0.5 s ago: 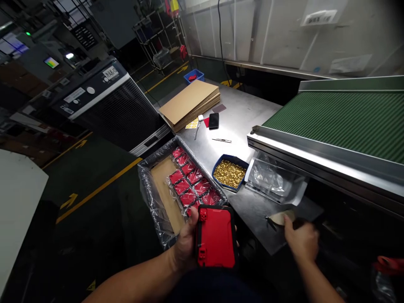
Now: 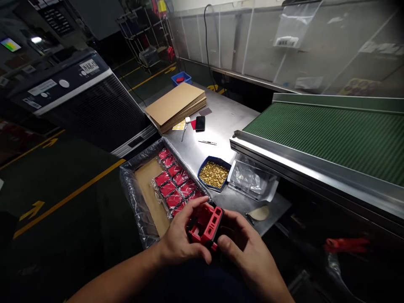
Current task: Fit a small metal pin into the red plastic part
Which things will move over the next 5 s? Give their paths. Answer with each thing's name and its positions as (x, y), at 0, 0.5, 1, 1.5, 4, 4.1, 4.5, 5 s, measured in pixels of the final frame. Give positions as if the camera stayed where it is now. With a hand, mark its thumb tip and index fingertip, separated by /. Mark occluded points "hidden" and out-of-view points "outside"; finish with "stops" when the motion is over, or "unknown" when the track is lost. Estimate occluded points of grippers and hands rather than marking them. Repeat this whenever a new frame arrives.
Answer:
red plastic housing with black trim: (206, 226) (209, 234) (211, 229) (207, 238) (199, 279) (201, 273) (192, 270) (195, 271)
small metal clippers: (250, 219) (248, 216) (247, 214) (249, 219) hidden (260, 242) (251, 226) (252, 234)
left hand: (209, 258)/(207, 199) (219, 271)/(210, 204) (214, 266)/(209, 199) (186, 225)/(211, 205) outside/(216, 246) outside/(210, 246) (189, 241)/(190, 246) (191, 220)/(214, 240)
right hand: (216, 237)/(215, 215) (226, 236)/(222, 218) (241, 212)/(246, 210) (247, 218)/(252, 217) unknown

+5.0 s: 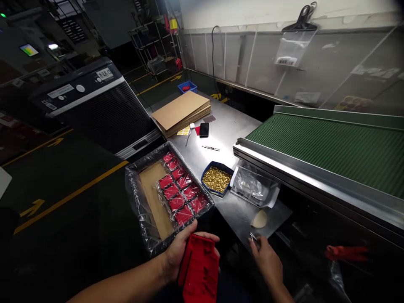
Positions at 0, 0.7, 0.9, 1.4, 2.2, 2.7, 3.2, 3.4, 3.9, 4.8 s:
red plastic housing with black trim: (200, 268) (198, 264) (196, 267) (202, 261) (205, 262) (204, 270) (208, 267) (209, 266) (215, 259) (234, 253)
small metal clippers: (254, 239) (201, 236) (201, 237) (205, 241) (213, 236) (206, 243) (212, 239) (212, 236) (234, 241) (256, 228)
left hand: (197, 220)/(218, 240) (191, 210)/(215, 228) (193, 213)/(218, 233) (191, 211)/(215, 223) (193, 210)/(216, 224) (194, 213)/(220, 231) (200, 212)/(226, 233) (202, 211)/(228, 234) (197, 207)/(224, 228) (241, 268)/(232, 239)
right hand: (248, 237)/(253, 241) (206, 244)/(201, 239) (207, 245)/(200, 238) (208, 251)/(206, 254) (217, 250)/(212, 241) (213, 250)/(209, 237) (220, 248)/(216, 234) (219, 246)/(215, 231) (238, 255)/(232, 238) (264, 228)/(246, 236)

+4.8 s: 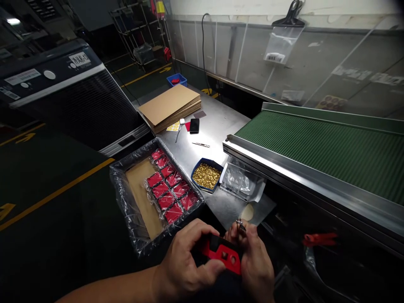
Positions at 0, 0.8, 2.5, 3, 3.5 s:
red plastic housing with black trim: (221, 253) (226, 242) (184, 238) (207, 228) (257, 221)
small metal clippers: (242, 227) (256, 221) (231, 203) stops
left hand: (227, 270)/(219, 240) (215, 262)/(213, 231) (191, 215)/(188, 222) (214, 246)/(212, 219) (276, 214)/(251, 203)
right hand: (250, 226)/(233, 234) (262, 222)/(242, 224) (255, 230)/(252, 234) (317, 226)/(317, 226) unknown

